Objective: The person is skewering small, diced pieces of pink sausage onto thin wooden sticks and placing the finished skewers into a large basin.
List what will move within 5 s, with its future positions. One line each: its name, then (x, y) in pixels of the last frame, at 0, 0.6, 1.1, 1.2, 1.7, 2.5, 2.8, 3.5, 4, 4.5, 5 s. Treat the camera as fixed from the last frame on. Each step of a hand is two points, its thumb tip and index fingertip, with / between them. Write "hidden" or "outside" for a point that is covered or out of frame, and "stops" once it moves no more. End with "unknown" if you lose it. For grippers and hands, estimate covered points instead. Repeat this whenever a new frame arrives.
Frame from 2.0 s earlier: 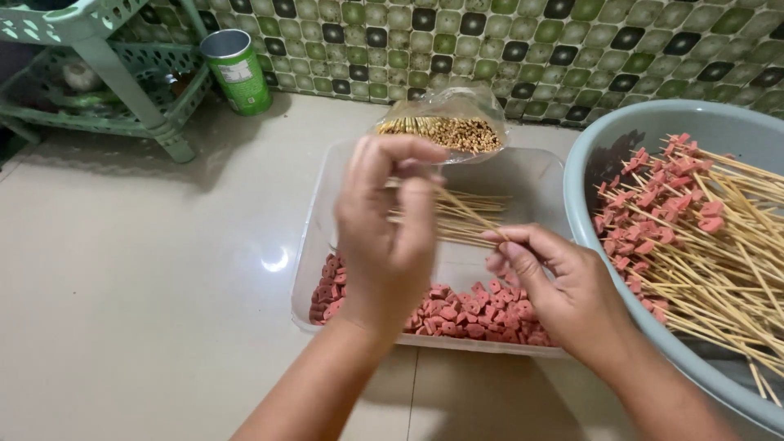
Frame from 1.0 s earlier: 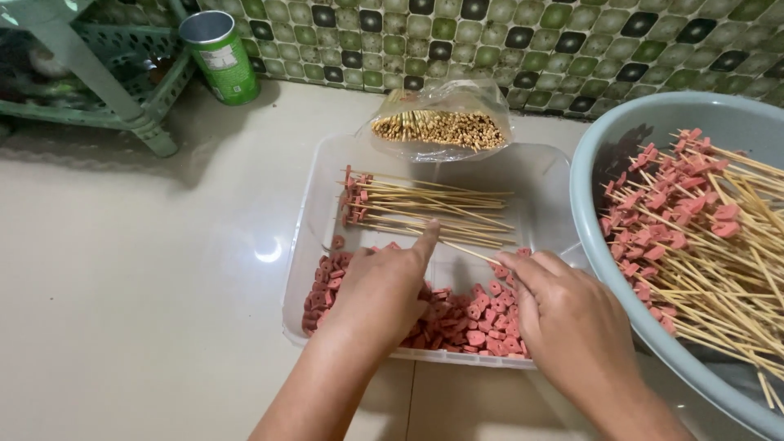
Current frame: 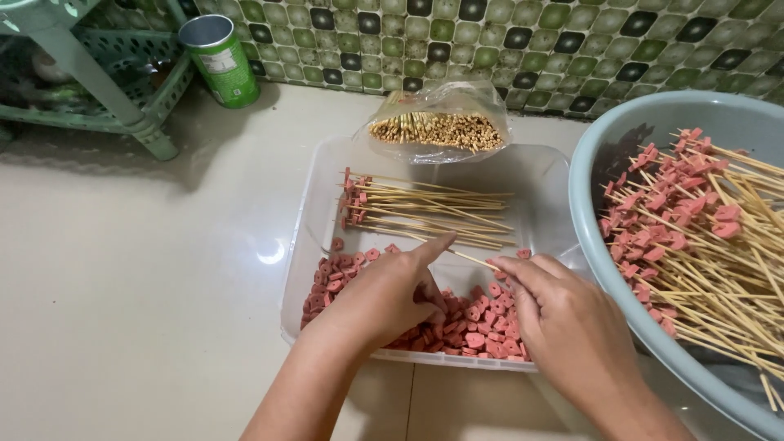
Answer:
thin wooden skewer: (473, 258) (473, 261) (457, 249) (454, 248) (449, 245) (444, 250) (444, 250) (449, 253) (452, 255) (449, 259) (444, 253)
small pink sausage piece: hidden hidden hidden (413, 260) (397, 233) (392, 229) (399, 232) hidden hidden hidden hidden
left hand: (425, 313)/(451, 237) (429, 318)/(453, 242) (412, 272)/(412, 216) (415, 268)/(405, 210) (396, 234)/(379, 204) (391, 228)/(375, 201) (399, 242)/(390, 201) (415, 248)/(411, 227) (420, 223)/(381, 191) (419, 245)/(422, 240) (403, 231)/(404, 229)

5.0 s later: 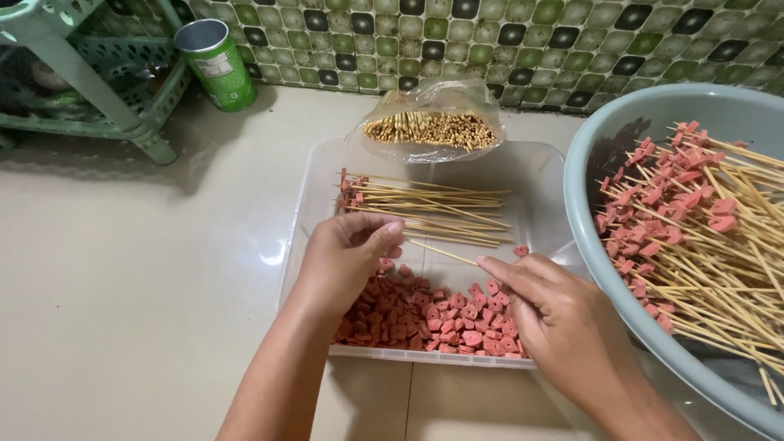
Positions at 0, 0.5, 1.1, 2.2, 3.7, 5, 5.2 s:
thin wooden skewer: (439, 251) (445, 249) (446, 217) hidden hidden hidden hidden
left hand: (398, 230)/(399, 227) (413, 239)/(403, 225) (382, 210)/(385, 217) (407, 129)/(409, 131) (584, 315)/(594, 314) (449, 319)/(479, 314) (445, 321)/(476, 299)
right hand: (523, 301)/(483, 263) (524, 299)/(487, 261) (506, 286)/(492, 244) (513, 287)/(497, 260) (497, 209)/(474, 187) (524, 262)/(500, 235) (523, 263)/(502, 235)

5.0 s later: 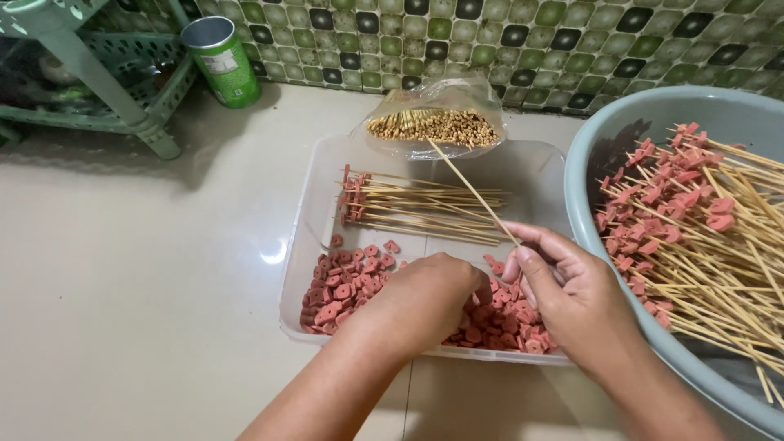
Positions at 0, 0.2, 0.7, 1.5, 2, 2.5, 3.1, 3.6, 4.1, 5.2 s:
left hand: (449, 315)/(478, 311) (444, 317)/(476, 296) (467, 332)/(486, 296) (474, 349)/(481, 307) (479, 344)/(491, 335) (466, 314)/(476, 318) (470, 308)/(481, 313) (445, 299)/(458, 268) (422, 266)/(451, 248) (457, 324)/(468, 316)

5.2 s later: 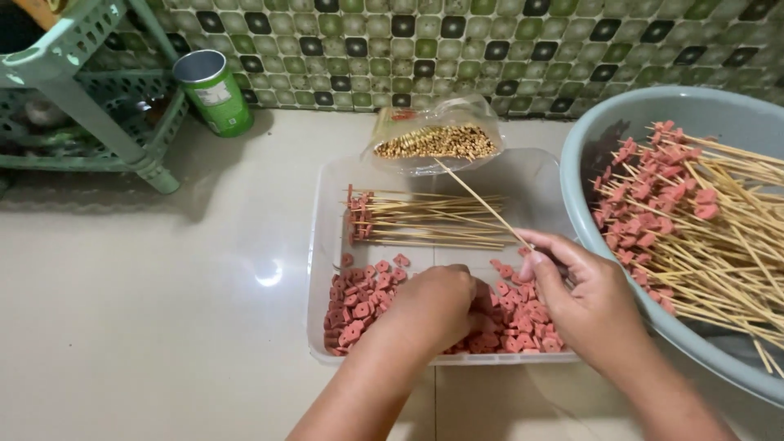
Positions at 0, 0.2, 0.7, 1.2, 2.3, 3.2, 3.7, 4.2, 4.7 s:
thin wooden skewer: (485, 206) (482, 203) (481, 202) (443, 233) (437, 239) (445, 244) (433, 220) hidden hidden
left hand: (476, 327)/(485, 318) (468, 307)/(471, 312) (453, 318)/(459, 322) (402, 225)/(407, 213) (394, 226)/(382, 205) (425, 247)/(427, 214) (356, 194)/(353, 199) (358, 173)/(375, 197) (392, 142)/(382, 121)
right hand: (537, 265)/(516, 238) (536, 265)/(514, 236) (534, 264)/(514, 236) (519, 290)/(482, 245) (518, 296)/(478, 253) (515, 294)/(476, 252) (505, 280)/(486, 245) (506, 283)/(487, 259) (506, 287)/(486, 262)

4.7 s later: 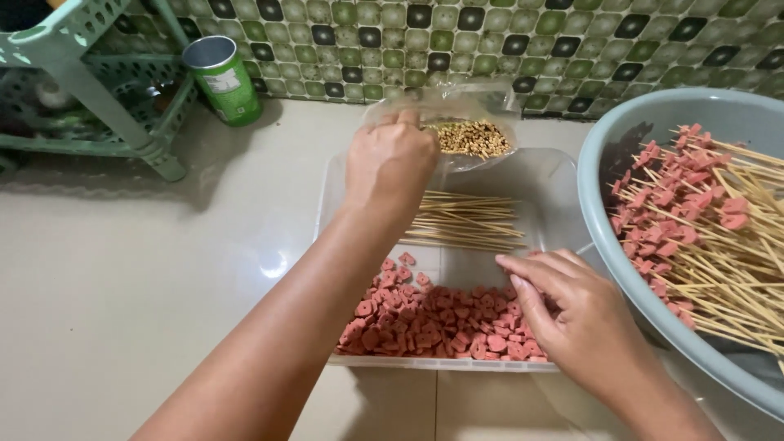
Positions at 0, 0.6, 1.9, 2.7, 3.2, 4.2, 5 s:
thin wooden skewer: hidden hidden hidden (487, 215) (482, 215) (448, 239) (451, 245)
left hand: (412, 134)/(402, 111) (412, 132)/(407, 131) (514, 252)/(512, 224) (442, 327)/(448, 319) (448, 288)/(442, 290) (400, 224)/(405, 214) (406, 235)/(405, 217)
right hand: (523, 291)/(503, 264) (524, 296)/(503, 266) (532, 284)/(519, 242) (536, 278)/(515, 243) (530, 275)/(514, 236) (527, 297)/(492, 253) (526, 298)/(491, 255)

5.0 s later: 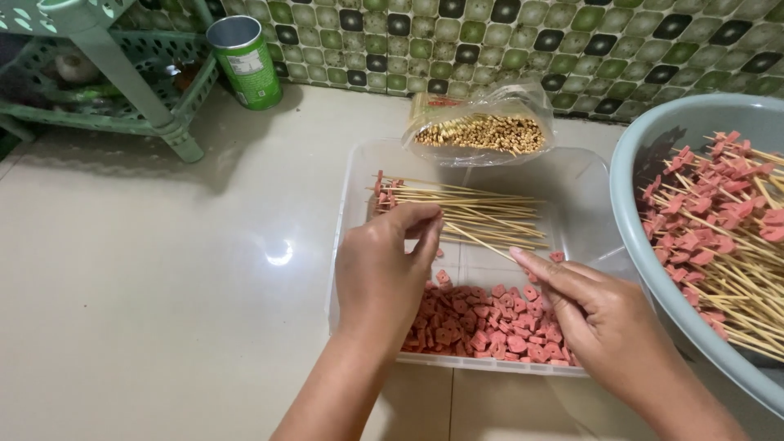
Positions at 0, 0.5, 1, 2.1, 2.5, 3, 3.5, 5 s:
thin wooden skewer: (478, 241) (480, 242) (475, 248) (475, 242) (482, 246) (481, 248) (475, 239) (474, 221)
left hand: (434, 228)/(434, 210) (451, 228)/(427, 200) (452, 233)/(450, 223) (427, 218)/(425, 208) (440, 231)/(435, 212) (449, 229)/(432, 210) (422, 219)/(421, 201) (405, 190)/(407, 204)
right hand: (552, 300)/(517, 254) (548, 298)/(516, 254) (549, 302)/(513, 258) (552, 299)/(519, 256) (555, 300)/(522, 255) (552, 300)/(519, 256) (555, 299)/(523, 257) (542, 287)/(527, 246)

